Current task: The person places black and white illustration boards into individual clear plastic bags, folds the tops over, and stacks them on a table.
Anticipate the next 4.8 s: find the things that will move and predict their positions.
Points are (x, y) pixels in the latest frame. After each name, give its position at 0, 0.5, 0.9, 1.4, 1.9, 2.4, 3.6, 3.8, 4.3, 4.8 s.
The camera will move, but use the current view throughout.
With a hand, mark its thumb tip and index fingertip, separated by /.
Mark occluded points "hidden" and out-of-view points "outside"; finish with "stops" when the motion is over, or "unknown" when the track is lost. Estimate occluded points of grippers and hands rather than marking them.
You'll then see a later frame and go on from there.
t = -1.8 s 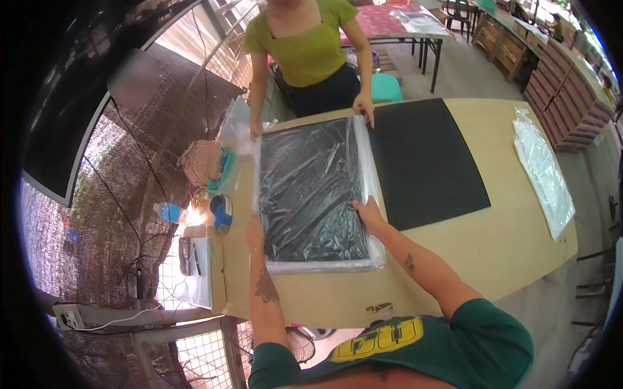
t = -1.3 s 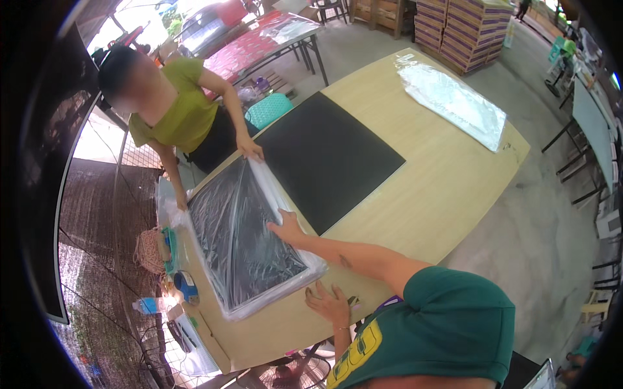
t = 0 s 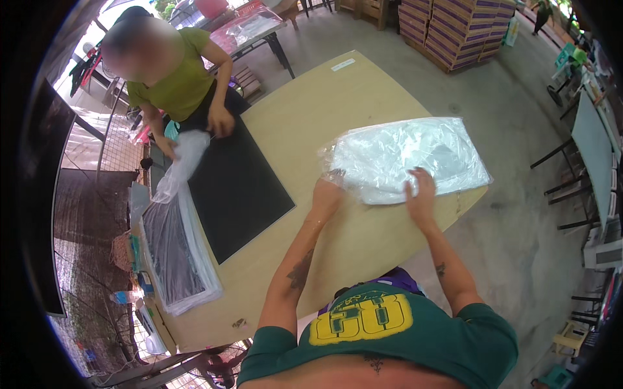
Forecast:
flat pack of clear plastic bags: (407, 159) (406, 158) (410, 158) (413, 159) (413, 158) (413, 160) (411, 158) (416, 158) (424, 159) (403, 134)
loose bunch of clear plastic bags: hidden hidden hidden hidden (352, 179) (343, 184) (349, 203) (361, 202) (238, 235) (296, 261)
left hand: (345, 182)/(343, 174) (345, 179)/(341, 173) (351, 179)/(345, 173) (345, 193)/(341, 186) (341, 185)/(340, 176) (332, 192)/(332, 183) (335, 198)/(329, 200) (340, 207)/(341, 203) (233, 261)/(235, 249) (264, 272)/(267, 253)
right hand: (408, 184)/(411, 172) (368, 186)/(373, 170) (373, 179)/(376, 165) (361, 161)/(359, 157) (368, 174)/(358, 167) (358, 180)/(348, 174) (357, 180)/(343, 155) (361, 176)/(345, 152) (360, 163)/(354, 151) (395, 160)/(402, 152)

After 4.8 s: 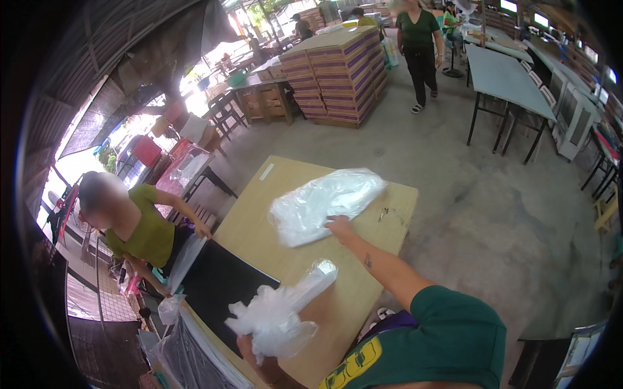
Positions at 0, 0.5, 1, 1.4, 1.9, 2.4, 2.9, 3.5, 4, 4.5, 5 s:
flat pack of clear plastic bags: (326, 202) (310, 207) (310, 207) (310, 207) (310, 207) (310, 207) hidden hidden hidden hidden hidden
loose bunch of clear plastic bags: (277, 316) (352, 281) (414, 247) (430, 226) (433, 173) (423, 143) (398, 123) (407, 86) (396, 78) (409, 60) (402, 60)
left hand: (258, 331)/(255, 319) (371, 283)/(371, 280) (438, 255)/(432, 257) (420, 231)/(418, 234) (426, 171)/(422, 176) (413, 142)/(411, 148) (392, 117)/(390, 122) (402, 82)/(400, 86) (394, 75)/(394, 78) (404, 57)/(402, 60) (396, 59)/(396, 63)
right hand: (329, 224)/(332, 216) (382, 283)/(374, 288) (487, 247)/(484, 250) (476, 244)/(474, 247) (466, 164)/(464, 165) (461, 131)/(461, 132) (441, 116)/(441, 118) (441, 91)/(441, 92) (430, 73)/(429, 74) (428, 66)/(428, 67) (420, 54)/(420, 54)

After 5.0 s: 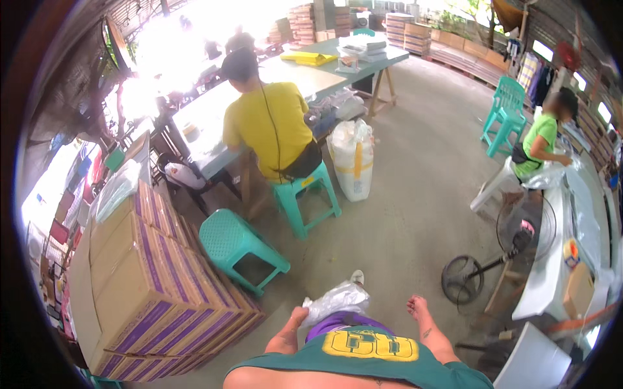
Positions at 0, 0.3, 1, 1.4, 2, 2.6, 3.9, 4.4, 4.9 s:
loose bunch of clear plastic bags: (336, 301) (350, 251) (387, 185) (393, 150) (416, 109) (416, 96) (403, 69) (381, 59) (369, 57)
left hand: (310, 308)/(307, 311) (343, 245)/(340, 249) (383, 174)/(380, 181) (394, 142)/(392, 147) (419, 110)/(416, 114) (419, 94)/(417, 98) (403, 67)/(402, 70) (378, 57)/(378, 60) (366, 55)/(368, 58)
right hand: (412, 299)/(412, 298) (419, 266)/(418, 268) (460, 185)/(460, 185) (454, 153)/(453, 155) (454, 131)/(453, 134) (452, 98)/(451, 100) (421, 65)/(421, 66) (396, 57)/(397, 58) (372, 50)/(372, 50)

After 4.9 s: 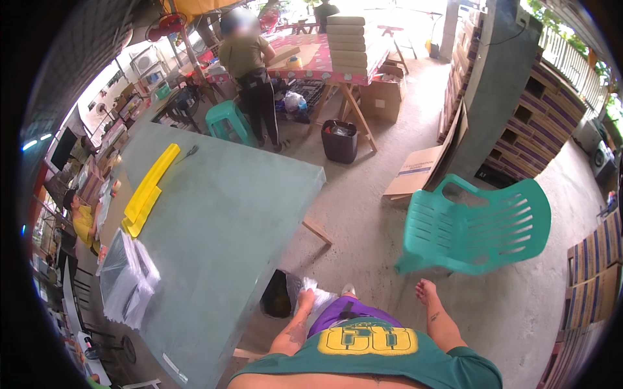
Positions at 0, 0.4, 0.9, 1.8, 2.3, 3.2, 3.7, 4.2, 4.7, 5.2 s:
loose bunch of clear plastic bags: (316, 298) (364, 214) (394, 154) (384, 88) (406, 72) (419, 53) (420, 53) (428, 53) (424, 39) (425, 33)
left hand: (311, 289)/(311, 293) (358, 199)/(356, 207) (375, 146)/(375, 152) (381, 82)/(381, 85) (404, 66)/(404, 68) (415, 48)/(416, 50) (415, 48)/(417, 50) (417, 43)/(418, 45) (418, 33)/(419, 35) (419, 28)/(421, 29)
right hand: (422, 281)/(420, 282) (414, 243)/(411, 245) (407, 179)/(405, 181) (407, 123)/(406, 124) (431, 104)/(430, 105) (437, 80)/(436, 81) (440, 74)/(439, 74) (438, 61)/(437, 63) (439, 56)/(439, 57) (444, 51)/(444, 52)

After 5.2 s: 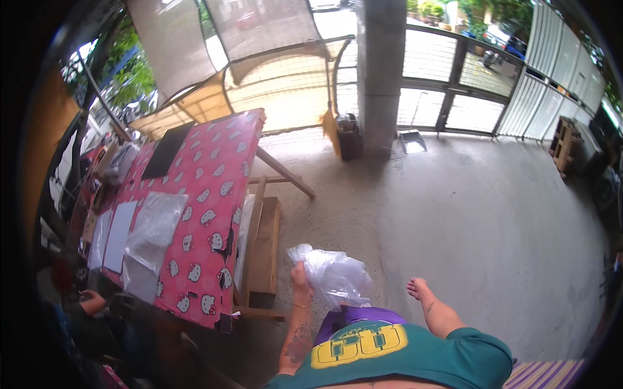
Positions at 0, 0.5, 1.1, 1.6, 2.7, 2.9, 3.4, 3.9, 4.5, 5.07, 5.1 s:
loose bunch of clear plastic bags: (333, 274) (273, 199) (245, 144) (231, 127) (213, 142) (213, 153) (200, 158) stops
left hand: (302, 262)/(311, 259) (244, 186)/(251, 181) (215, 141)/(218, 134) (210, 114)/(207, 112) (226, 127)/(219, 134) (227, 136)/(221, 144) (204, 132)/(198, 134) (207, 127)/(200, 130) stops
right hand: (410, 279)/(409, 280) (376, 232)/(375, 235) (361, 174)/(361, 176) (343, 132)/(342, 133) (289, 104)/(289, 107) (276, 108)/(277, 111) (248, 117)/(249, 120) (227, 131)/(229, 135) (215, 137)/(220, 139) (214, 143)/(222, 150) (216, 145)/(224, 151)

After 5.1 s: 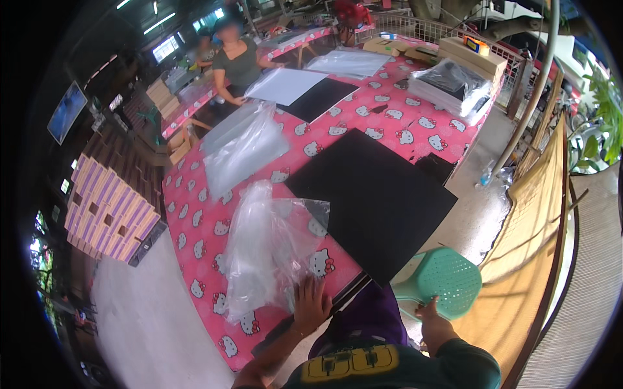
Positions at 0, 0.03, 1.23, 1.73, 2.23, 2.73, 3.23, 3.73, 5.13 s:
loose bunch of clear plastic bags: (271, 248) (271, 248) (271, 248) (265, 238) (290, 247) (273, 257) (283, 242) (321, 260) (307, 207)
single clear plastic bag: hidden hidden hidden hidden hidden (384, 221) (411, 195) (401, 252) (342, 382)
left hand: (329, 299)/(322, 280) (329, 299)/(322, 281) (319, 295)/(304, 279) (277, 254)/(274, 258) (347, 247)/(340, 240) (307, 263)/(285, 261) (282, 231)/(269, 230) (399, 260)/(388, 252) outside/(317, 388)
right hand: (437, 293)/(422, 298) (433, 294)/(418, 300) (420, 248)/(421, 251) (410, 299)/(395, 301) (378, 247)/(367, 222) (404, 166)/(399, 167) (464, 148)/(456, 141) (411, 238)/(408, 238) (313, 182)/(303, 166)

